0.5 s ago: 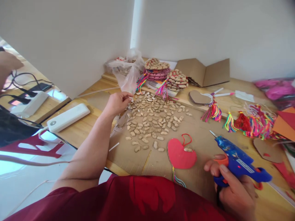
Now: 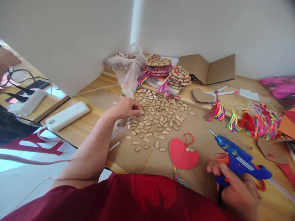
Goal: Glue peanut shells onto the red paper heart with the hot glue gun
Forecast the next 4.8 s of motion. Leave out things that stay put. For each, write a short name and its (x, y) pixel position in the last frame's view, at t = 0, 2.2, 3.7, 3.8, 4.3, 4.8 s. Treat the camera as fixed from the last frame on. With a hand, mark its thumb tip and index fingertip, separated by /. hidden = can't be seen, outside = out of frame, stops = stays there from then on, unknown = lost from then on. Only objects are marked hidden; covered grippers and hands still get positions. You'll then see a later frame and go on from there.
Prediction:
left hand: (140, 112)/(141, 113) (140, 96)/(137, 99) (148, 97)/(152, 97) (150, 97)/(154, 97) (145, 92)/(147, 93) (139, 91)/(139, 92)

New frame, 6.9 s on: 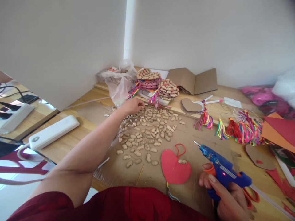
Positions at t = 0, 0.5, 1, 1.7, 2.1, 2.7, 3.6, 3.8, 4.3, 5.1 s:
left hand: (142, 107)/(144, 108) (144, 106)/(144, 108) (144, 107)/(145, 108) (132, 102)/(138, 100) (129, 108)/(135, 107) (134, 113)/(141, 105) (135, 107)/(133, 109) (133, 106)/(132, 109) (130, 104)/(131, 103) (157, 100)/(161, 100)

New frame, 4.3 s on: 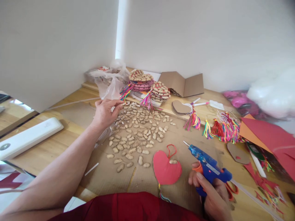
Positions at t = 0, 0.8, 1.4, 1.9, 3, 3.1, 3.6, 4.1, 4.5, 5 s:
pink multicolored yarn tassel: (147, 99) (149, 103) (149, 103) (147, 101) (147, 91) stops
rainbow yarn tassel: (126, 92) (126, 92) (126, 92) (126, 92) (126, 92) (126, 92) (129, 88) (132, 86) (127, 92) (127, 92)
left hand: (121, 105)/(122, 104) (149, 102)/(152, 102) (146, 101)/(151, 101) (148, 102)/(148, 100) (144, 100)/(147, 97) (142, 99)/(145, 95) (137, 99)/(141, 98) (134, 95)/(138, 93) (135, 102)/(135, 105) (135, 103)/(136, 106)

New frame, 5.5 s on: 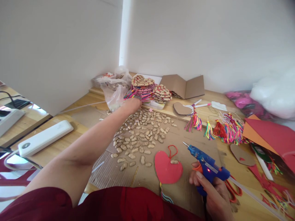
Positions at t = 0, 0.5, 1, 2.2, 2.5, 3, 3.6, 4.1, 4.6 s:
blue hot glue gun: (208, 166) (207, 165) (207, 163) (208, 166) (208, 163) (207, 163) (211, 168) (211, 170) (217, 171)
peanut shell: hidden (147, 109) (160, 136) (137, 112) (121, 110) (111, 106) (106, 108) (108, 108) (112, 106)
left hand: (139, 107)/(139, 108) (147, 108)/(146, 110) (156, 137)/(159, 137) (137, 119)/(138, 117) (119, 109)/(121, 109) (110, 110)/(113, 105) (103, 109)/(107, 107) (106, 108)/(108, 107) (115, 105)/(117, 109)
right hand: (197, 172)/(194, 168) (196, 173)/(194, 168) (197, 172)/(194, 168) (198, 172)/(195, 169) (197, 171)/(195, 167) (197, 171)/(195, 167) (199, 174)/(196, 169) (200, 177)/(196, 172) (203, 174)/(202, 169)

